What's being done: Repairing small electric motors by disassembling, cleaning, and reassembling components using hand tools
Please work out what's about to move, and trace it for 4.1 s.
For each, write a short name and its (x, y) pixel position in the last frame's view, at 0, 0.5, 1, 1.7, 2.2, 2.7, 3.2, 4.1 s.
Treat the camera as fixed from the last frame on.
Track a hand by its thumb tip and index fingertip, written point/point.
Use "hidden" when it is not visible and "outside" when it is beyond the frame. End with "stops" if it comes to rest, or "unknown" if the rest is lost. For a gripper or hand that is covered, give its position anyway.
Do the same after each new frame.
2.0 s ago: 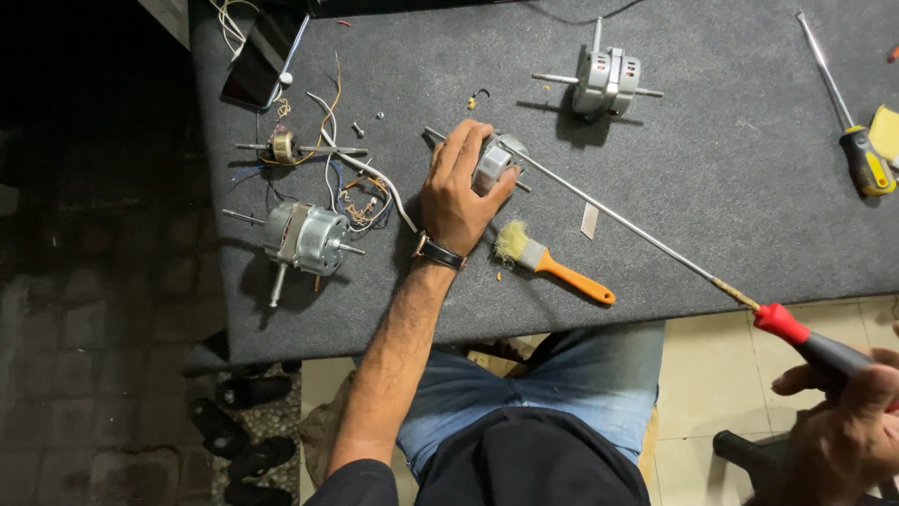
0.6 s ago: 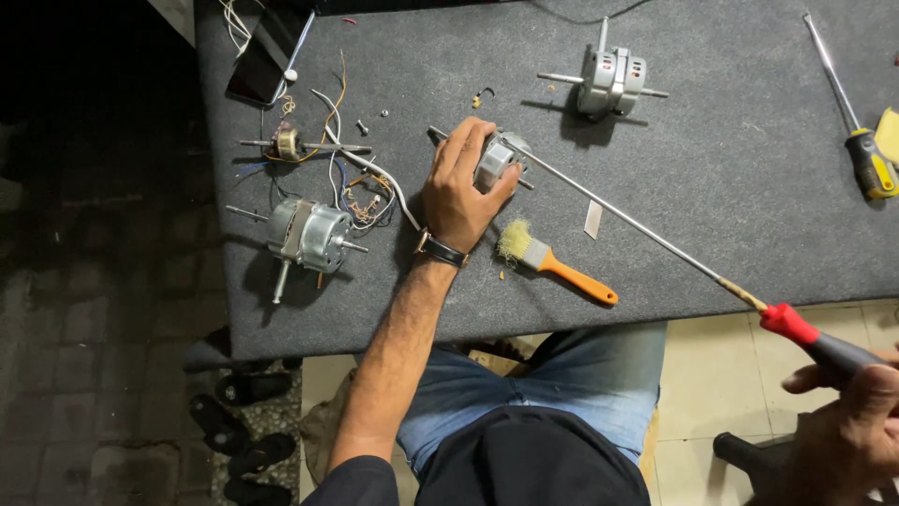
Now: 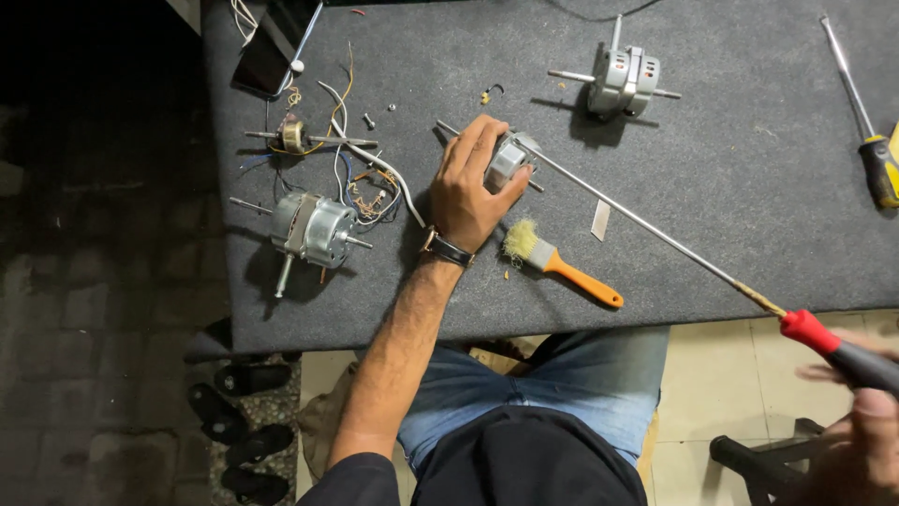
left hand: (525, 166)/(506, 129) (524, 164)/(504, 126) (524, 164)/(504, 125) (523, 166)/(504, 128) (525, 168)/(492, 116) (524, 167)/(499, 122) stops
right hand: (871, 389)/(838, 342) (860, 380)/(820, 361) (885, 390)/(844, 363) (845, 409)/(846, 332) outside/(855, 360) outside/(858, 349) (874, 399)/(862, 354) (849, 386)/(851, 338)

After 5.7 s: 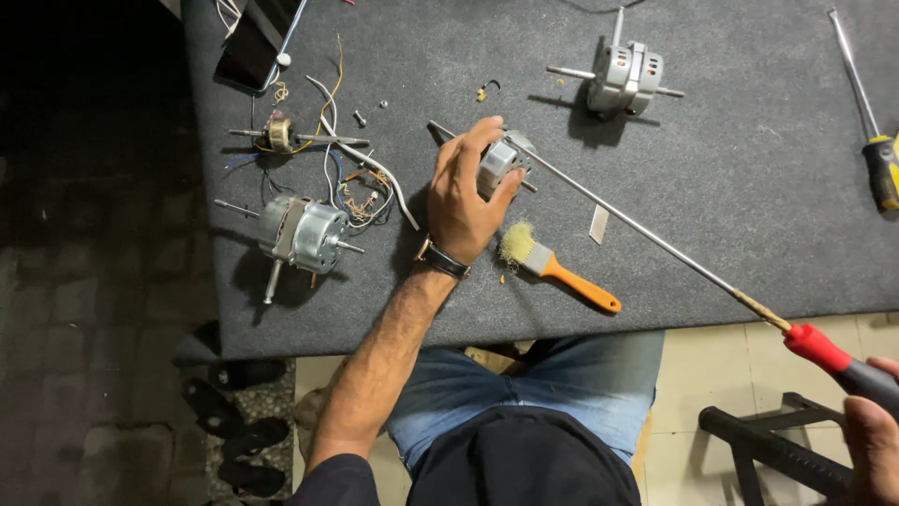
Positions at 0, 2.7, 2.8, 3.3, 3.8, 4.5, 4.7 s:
silver fan motor with long shaft: (503, 160) (440, 103) (447, 121) (467, 146) (484, 157) stops
long screwdriver with red and black handle: (747, 301) (766, 208) (768, 204) (714, 180) (730, 196) stops
left hand: (518, 170)/(500, 134) (480, 153)/(467, 90) (464, 159)/(443, 98) (488, 181)/(442, 122) (349, 145)/(353, 155) (366, 142)/(356, 137) (383, 120)/(385, 132)
right hand: (861, 401)/(864, 363) (765, 301)/(787, 290) (761, 299)/(785, 284) (713, 258)/(725, 246) (695, 432)/(692, 409) outside (755, 452)/(735, 435)

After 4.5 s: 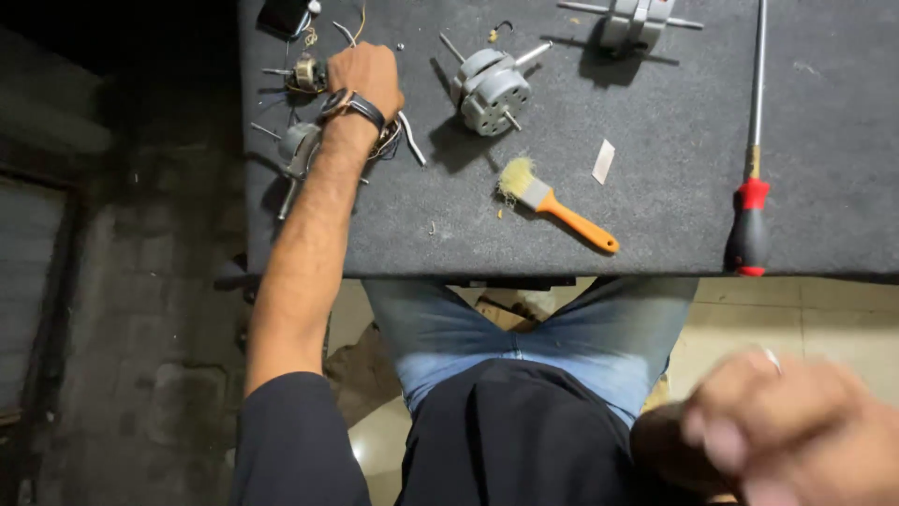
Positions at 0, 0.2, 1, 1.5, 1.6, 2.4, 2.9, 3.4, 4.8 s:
small metal screw: hidden hidden (579, 173) (591, 175) (591, 175) (580, 172) (582, 170) (581, 175) (599, 173)
left hand: (386, 88)/(376, 83) (394, 57)/(395, 68) (464, 72)/(466, 76) (401, 41)/(406, 40) (407, 45)/(406, 42) outside outside (400, 44)/(402, 48) (501, 120)/(459, 54)
right hand: outside (690, 328)/(668, 309) (581, 178)/(575, 175) (597, 181)/(590, 181) (597, 181)/(589, 181) (589, 178)/(581, 177) (588, 176)/(580, 177) (588, 180)/(582, 177) (607, 174)/(615, 154)

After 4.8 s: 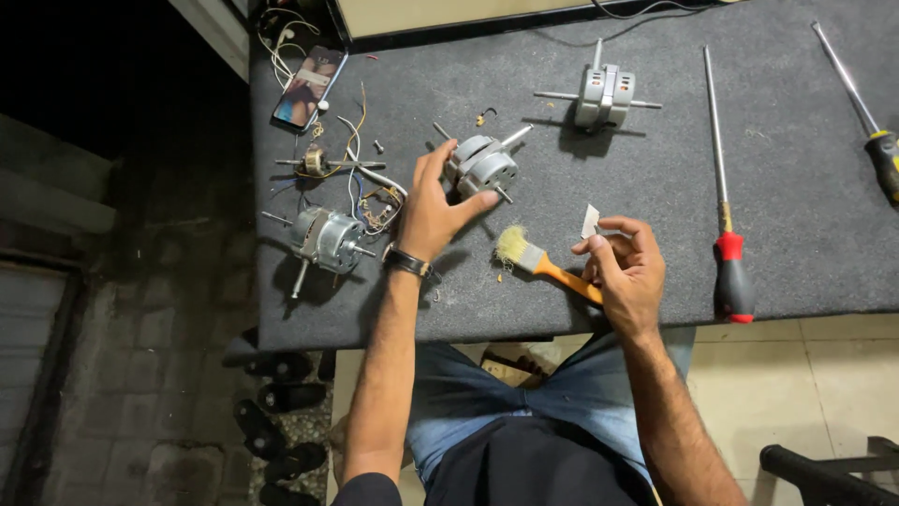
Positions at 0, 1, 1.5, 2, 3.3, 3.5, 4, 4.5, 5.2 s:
silver fan motor with long shaft: (482, 167) (472, 178) (487, 192) (502, 193) (497, 190) (498, 190) (498, 190) (502, 191) (503, 196)
small metal screw: (587, 236) (576, 241) (572, 243) (540, 228) (478, 202) (479, 204) (477, 199) hidden hidden
left hand: (494, 196)/(453, 142) (487, 199)/(438, 155) (505, 219)/(464, 169) (502, 216)/(471, 170) (503, 215)/(476, 164) (501, 218)/(477, 165) (504, 220)/(476, 165) (502, 222)/(476, 168) (509, 228)/(481, 174)
right hand: (594, 237)/(599, 220) (597, 241)/(586, 234) (581, 244)/(599, 217) (541, 240)/(544, 230) (487, 203)/(482, 204) (488, 201)/(481, 206) (486, 200)/(482, 204) (482, 200)/(501, 177) (487, 207)/(496, 181)

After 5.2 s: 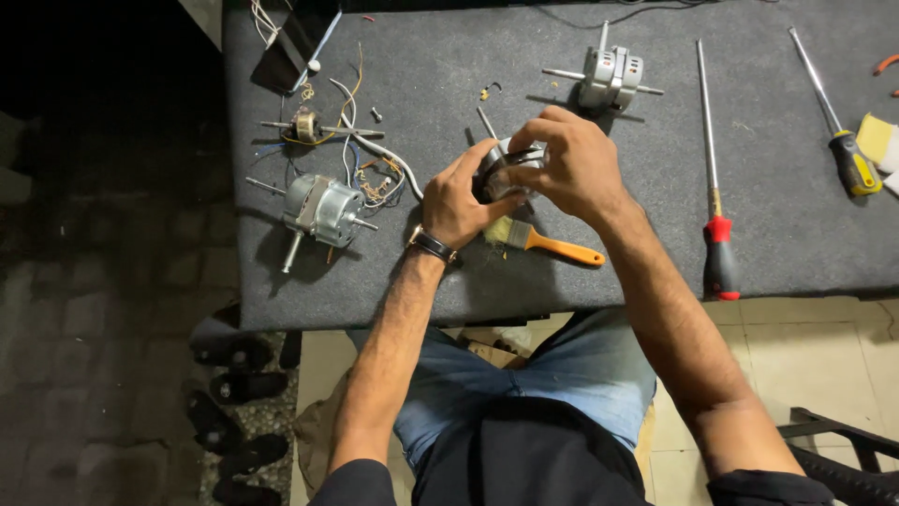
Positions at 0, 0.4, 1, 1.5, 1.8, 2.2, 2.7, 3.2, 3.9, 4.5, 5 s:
left hand: (524, 199)/(498, 141) (520, 193)/(496, 139) (521, 193)/(495, 135) (521, 190)/(494, 133) (522, 195)/(498, 135) (521, 190)/(490, 132) (520, 187)/(498, 145) (506, 169)/(495, 149) (510, 183)/(498, 155) (515, 182)/(498, 153) (513, 172)/(497, 151)

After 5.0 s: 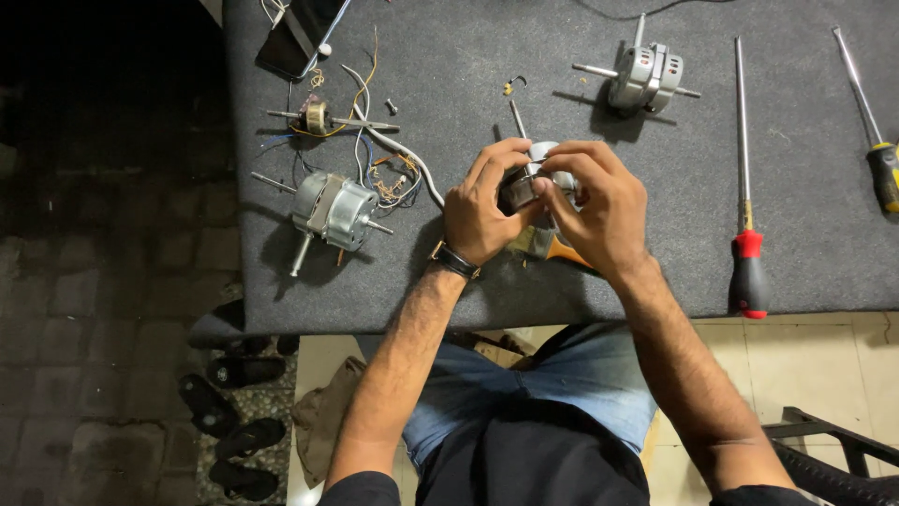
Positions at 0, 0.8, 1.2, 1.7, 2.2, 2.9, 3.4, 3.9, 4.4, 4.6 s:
silver fan motor with long shaft: (538, 177) (537, 177) (539, 177) (541, 178) (556, 191) (558, 178) stops
small metal screw: hidden hidden hidden hidden hidden (559, 215) (556, 212) (554, 209) (547, 185) (553, 189)
left hand: (547, 186)/(531, 162) (541, 184)/(528, 162) (540, 190)/(528, 164) (540, 196)/(529, 140) (562, 214)/(560, 163) (568, 205)/(568, 154) (564, 193)/(564, 148) (562, 200)/(554, 149) stops
right hand: (540, 177)/(543, 170) (534, 176)/(541, 170) (533, 177)/(543, 171) (536, 180)/(552, 175) (552, 206)/(569, 196) (557, 218)/(574, 199) (561, 213)/(574, 202) (549, 221)/(567, 191) (554, 192)/(561, 178) (557, 194)/(563, 184)

